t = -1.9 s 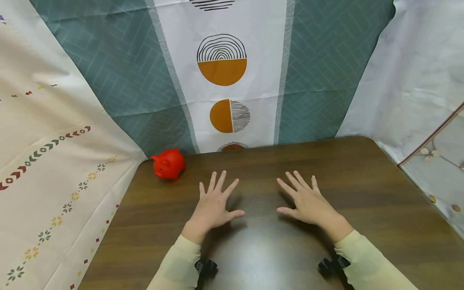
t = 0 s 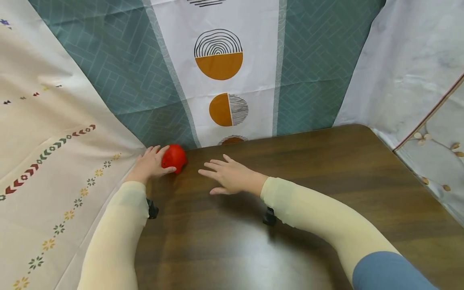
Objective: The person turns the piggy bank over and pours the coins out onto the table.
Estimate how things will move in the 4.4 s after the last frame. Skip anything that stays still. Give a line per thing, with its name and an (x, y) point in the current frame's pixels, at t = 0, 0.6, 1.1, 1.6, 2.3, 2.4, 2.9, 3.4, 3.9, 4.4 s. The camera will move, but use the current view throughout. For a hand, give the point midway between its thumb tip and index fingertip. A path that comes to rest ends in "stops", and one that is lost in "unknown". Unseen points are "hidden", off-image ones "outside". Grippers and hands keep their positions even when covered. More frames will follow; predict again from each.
red piggy bank: (172, 159) (171, 158) (175, 162) (180, 168) (182, 169) (183, 170) (188, 171) (196, 171) (202, 170) (209, 171)
left hand: (168, 158) (167, 158) (170, 162) (176, 167) (181, 168) (182, 169) (186, 170) (193, 169) (199, 169) (207, 169)
right hand: (202, 183) (181, 170) (181, 167) (178, 163) (182, 169) (183, 169) (187, 171) (194, 170) (200, 170) (208, 170)

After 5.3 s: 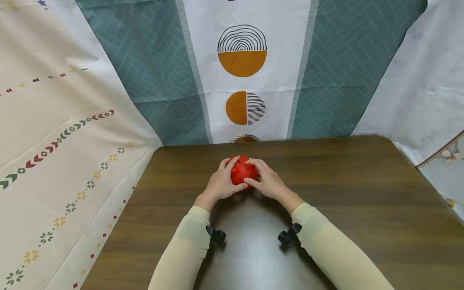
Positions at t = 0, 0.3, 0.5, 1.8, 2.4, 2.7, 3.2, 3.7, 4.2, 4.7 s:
red piggy bank: (243, 172) (249, 174) (255, 175) (263, 180) (262, 180) stops
left hand: (241, 170) (248, 173) (252, 174) (260, 179) (258, 179) (258, 179) (258, 180) (256, 178) (253, 175) (255, 174)
right hand: (243, 172) (250, 175) (253, 177) (263, 182) (263, 185) (263, 186) (263, 185) (262, 181) (262, 176) (261, 182)

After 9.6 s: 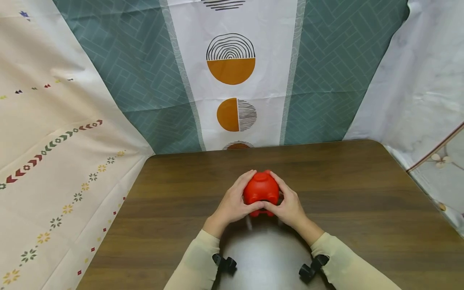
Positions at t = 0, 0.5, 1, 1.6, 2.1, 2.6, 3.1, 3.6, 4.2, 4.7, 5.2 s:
black round piggy bank plug: hidden (261, 204) (263, 202) (262, 201) (259, 194) stops

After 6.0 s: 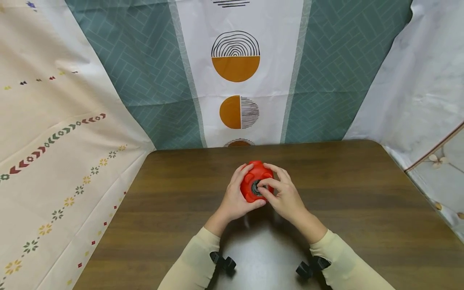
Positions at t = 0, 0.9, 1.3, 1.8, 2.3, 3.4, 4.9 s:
left hand: (258, 183) (257, 183) (258, 186) (259, 187) (258, 188) (249, 177) (256, 186)

